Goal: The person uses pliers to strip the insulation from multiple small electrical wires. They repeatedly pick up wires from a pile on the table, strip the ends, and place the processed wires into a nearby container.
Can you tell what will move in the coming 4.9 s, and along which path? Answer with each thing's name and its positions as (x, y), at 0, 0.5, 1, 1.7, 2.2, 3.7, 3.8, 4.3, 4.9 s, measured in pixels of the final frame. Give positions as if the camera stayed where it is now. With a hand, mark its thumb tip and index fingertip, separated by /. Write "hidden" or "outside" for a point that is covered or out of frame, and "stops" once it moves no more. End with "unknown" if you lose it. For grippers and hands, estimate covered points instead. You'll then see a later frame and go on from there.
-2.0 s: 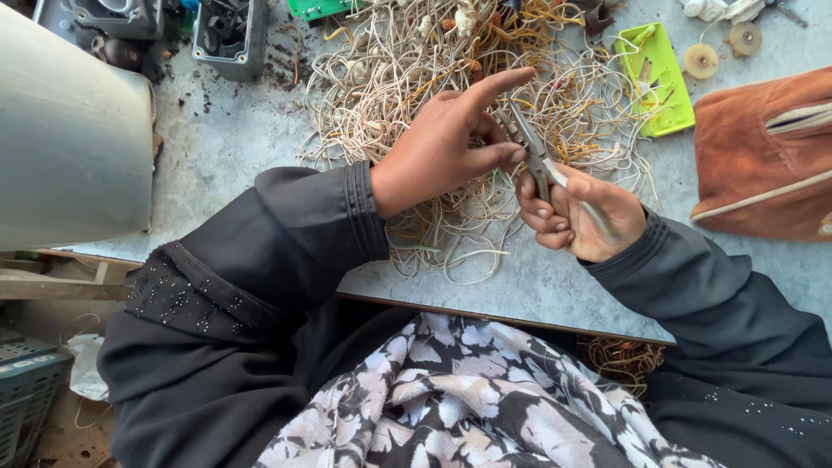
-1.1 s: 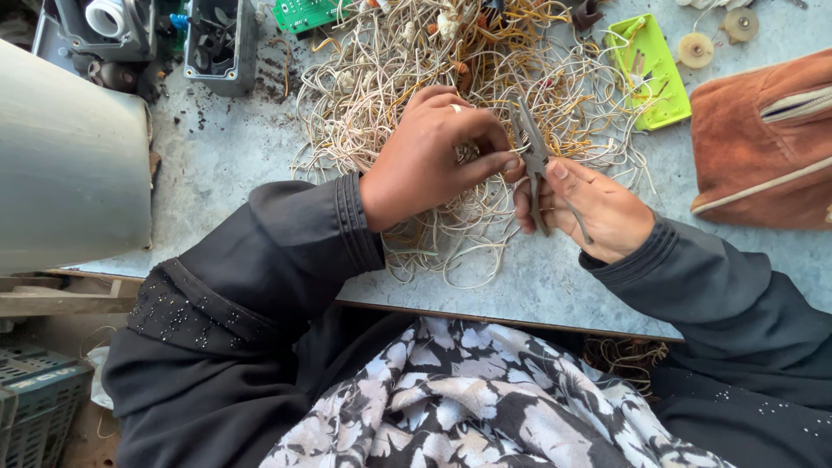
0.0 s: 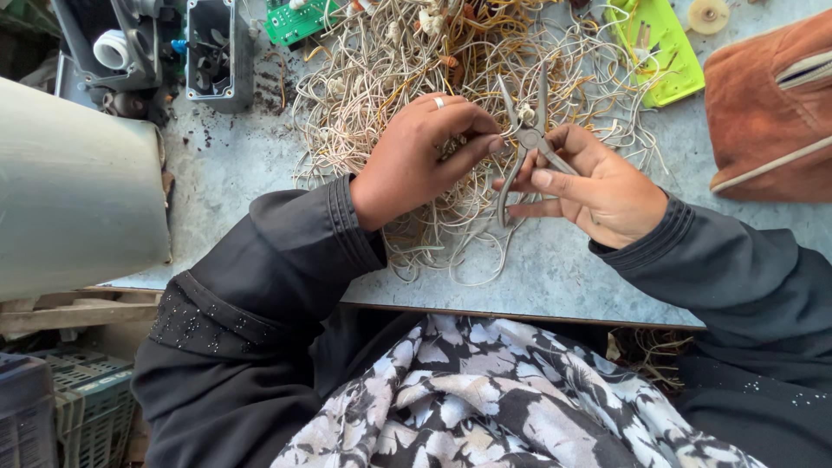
metal needle-nose pliers: (530, 139) (531, 147) (532, 147) (615, 99) (589, 93) (560, 83) (558, 83) (553, 77) (557, 75)
tangled bunch of white and yellow wires: (429, 104) (429, 104) (429, 104) (429, 104) (429, 104) hidden (358, 139) (341, 140) (351, 113)
thin wire with white connector: (515, 127) (515, 142) (514, 150) (523, 147) hidden hidden hidden hidden hidden
left hand: (500, 146)/(493, 138) (504, 158)/(501, 144) (503, 161)/(502, 145) (509, 160)/(496, 155) (516, 130)/(515, 112) unknown
right hand: (544, 176)/(534, 148) (543, 179)/(529, 162) (546, 179)/(527, 161) (620, 128)/(609, 136) (594, 117)/(590, 127) (564, 103)/(561, 100) (563, 104)/(561, 100) (557, 100)/(556, 96) (563, 101)/(566, 100)

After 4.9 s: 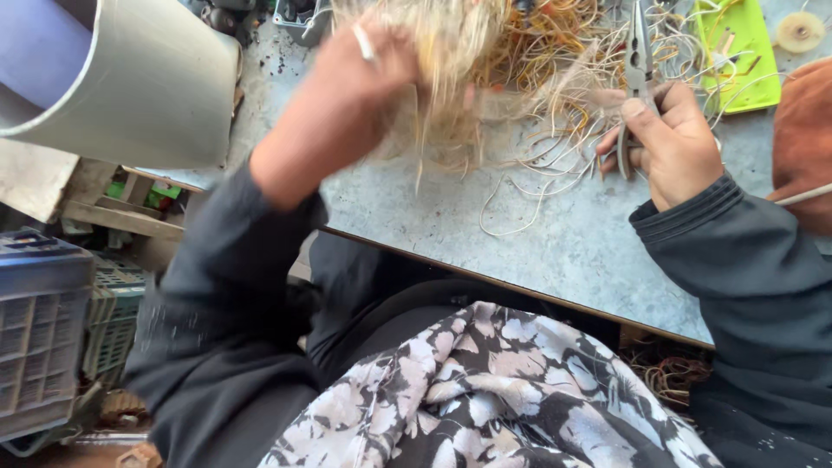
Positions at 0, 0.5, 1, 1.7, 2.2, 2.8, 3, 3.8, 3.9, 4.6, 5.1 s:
metal needle-nose pliers: (637, 77) (631, 75) (622, 92) (509, 56) (516, 55) (521, 53) (520, 56) (531, 61) (532, 64) (526, 59) (526, 60)
tangled bunch of white and yellow wires: (435, 62) (438, 98) (445, 85) stops
thin wire with white connector: hidden hidden outside outside (500, 29) (504, 29) (503, 33) (517, 39) (517, 40) (509, 29) (505, 35)
left hand: (418, 89)/(400, 89) (432, 38)/(420, 27) (434, 3)/outside outside (484, 42)/(495, 18) (493, 47)/(502, 18) (492, 46)/(501, 19) (506, 51)/(519, 22) (507, 52)/(518, 23) (497, 43)/(506, 17) (498, 46)/(507, 23)
right hand: (638, 103)/(641, 104) (632, 101)/(630, 99) (626, 131)/(631, 115) (531, 75)/(513, 73) (532, 70)/(514, 73) (536, 77)/(519, 79) (537, 78)/(516, 82) (529, 89)/(537, 91) (535, 81)/(535, 90) (547, 90)/(533, 91) (556, 66)/(548, 95)

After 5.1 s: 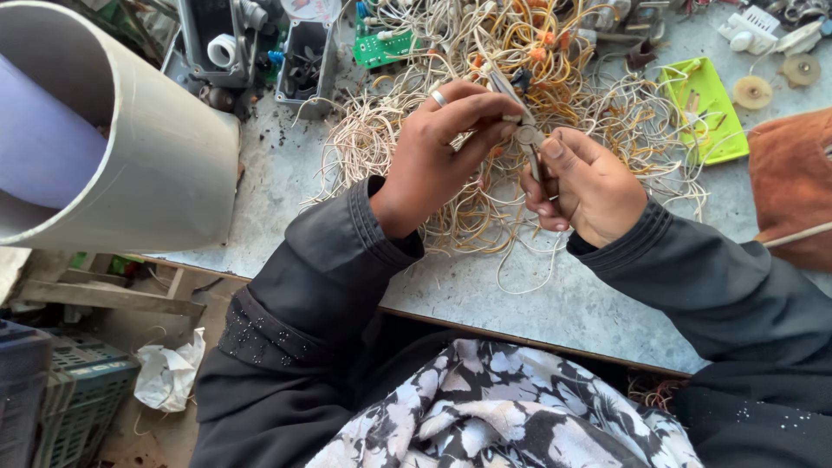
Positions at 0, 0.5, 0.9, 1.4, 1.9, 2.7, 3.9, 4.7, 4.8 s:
metal needle-nose pliers: (526, 134) (554, 97) (541, 118) (534, 143) (531, 142) (534, 143) (549, 138) stops
thin wire with white connector: (512, 118) (484, 87) (500, 104) (507, 120) (511, 116) (522, 132) (525, 140) (529, 148) (530, 147)
left hand: (505, 127)/(515, 109) (476, 92)/(475, 73) (487, 114)/(492, 98) (494, 122)/(506, 88) (495, 121)/(509, 112) (510, 137)/(521, 131) (511, 139)/(523, 132) (524, 152)/(519, 143) (524, 153)/(522, 144)
right hand: (556, 140)/(548, 163) (580, 122)/(565, 129) (548, 160)/(548, 140) (539, 162)/(520, 172) (522, 183)/(532, 156) (500, 213)/(531, 142) (557, 154)/(564, 116) (544, 157)/(561, 133) (542, 154)/(567, 142)

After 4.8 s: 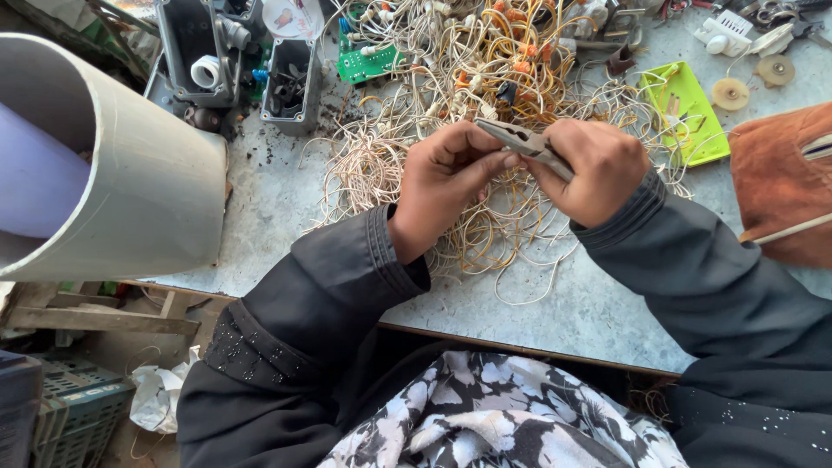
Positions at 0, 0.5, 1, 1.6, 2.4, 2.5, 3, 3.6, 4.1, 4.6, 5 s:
metal needle-nose pliers: (537, 147) (533, 139) (552, 129) (546, 128) (550, 133) (542, 136) (555, 127) (549, 143) (553, 139) (557, 136) (549, 128)
thin wire with white connector: (514, 155) (509, 136) (501, 145) (503, 145) (512, 163) (510, 158) (507, 156) (503, 147) (511, 157) (515, 152) (504, 136)
left hand: (507, 161)/(506, 151) (499, 146)/(502, 133) (500, 153)/(511, 135) (499, 151)/(508, 134) (493, 177)/(510, 149) (500, 172)/(511, 148) (502, 166)/(509, 143) (498, 157)/(512, 127) (501, 167)/(510, 131) (511, 179)/(513, 138) (498, 150)/(504, 122)
right hand: (526, 160)/(550, 148) (520, 164)/(520, 185) (534, 157)/(506, 126) (518, 161)/(524, 154) (526, 168)/(534, 163) (525, 166)/(525, 163) (524, 160)/(527, 151) (519, 163)/(524, 160) (525, 165)/(525, 141) (521, 165)/(531, 154) (528, 154)/(520, 126)

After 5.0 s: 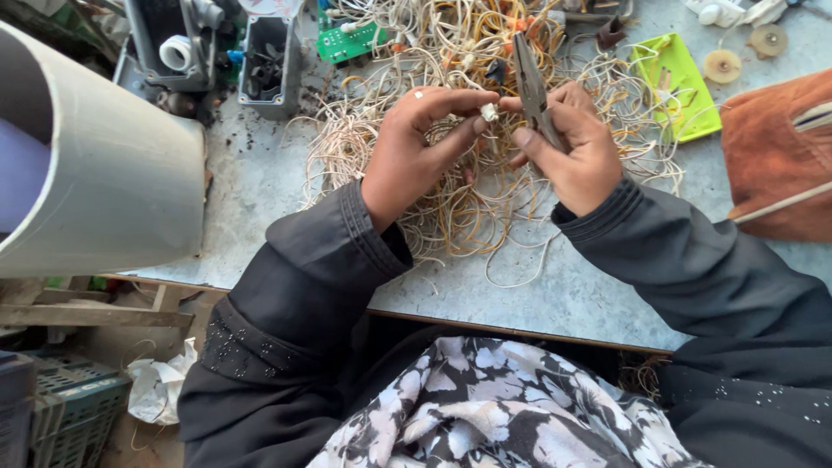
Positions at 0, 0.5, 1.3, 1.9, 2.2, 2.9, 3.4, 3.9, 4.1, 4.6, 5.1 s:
metal needle-nose pliers: (536, 104) (514, 125) (534, 132) (512, 134) (514, 141) (506, 126) (510, 116) (540, 105) (532, 102) (530, 132) (513, 138)
thin wire with white connector: (489, 113) (489, 112) (522, 130) (489, 126) (490, 129) (493, 135) (500, 128) (481, 111) (477, 98) (501, 138) hidden
left hand: (482, 128)/(489, 98) (473, 125)/(489, 95) (506, 136)/(517, 110) (476, 134)/(479, 109) (476, 136)/(485, 113) (479, 144)/(489, 120) (484, 131)/(495, 114) (475, 122)/(479, 98) (473, 107)/(482, 90) (485, 142)/(494, 124) (433, 94)/(446, 51)
right hand: (514, 132)/(505, 102) (506, 147)/(500, 117) (533, 166)/(538, 117) (503, 164)/(521, 145) (503, 167)/(510, 141) (504, 164)/(528, 146) (501, 155)/(529, 135) (539, 133)/(537, 120) (525, 131)/(534, 118) (533, 155)/(542, 115) (538, 171)/(510, 120)

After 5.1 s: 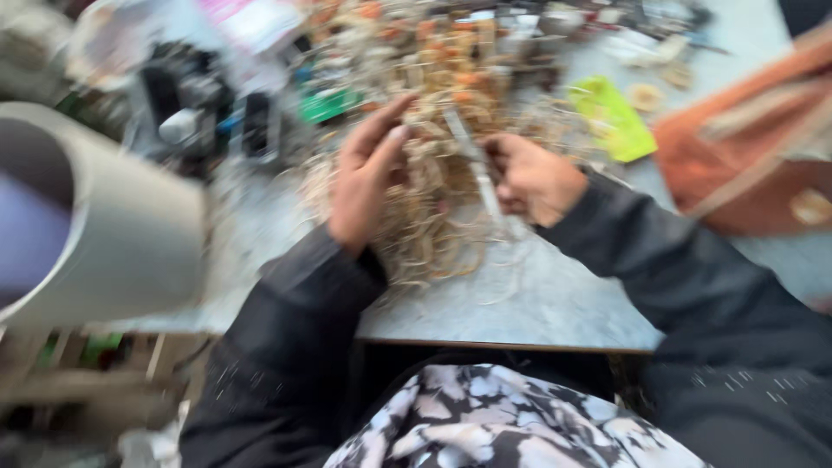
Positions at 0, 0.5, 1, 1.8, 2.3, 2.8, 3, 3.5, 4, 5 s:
metal needle-nose pliers: (477, 165) (461, 180) (462, 193) (467, 166) (466, 161) (469, 164) (464, 168) (460, 159) (507, 113) (546, 92)
thin wire with white connector: hidden (419, 129) (400, 127) (443, 146) (446, 158) (444, 158) (439, 162) (445, 162) hidden hidden
left hand: (402, 132)/(409, 97) (406, 138)/(411, 121) (403, 130)/(408, 104) (439, 159)/(433, 139) (443, 167)/(441, 150) (441, 171)/(440, 155) (444, 173)/(438, 150) (449, 180)/(442, 165) (398, 158)/(391, 131) (363, 132)/(373, 128)
right hand: (502, 190)/(473, 150) (481, 214)/(457, 192) (484, 211)/(449, 205) (480, 193)/(461, 171) (495, 163)/(462, 171) (483, 195)/(459, 175) (474, 196)/(452, 181) (470, 176)/(464, 155) (509, 132)/(503, 121) (558, 106)/(528, 106)

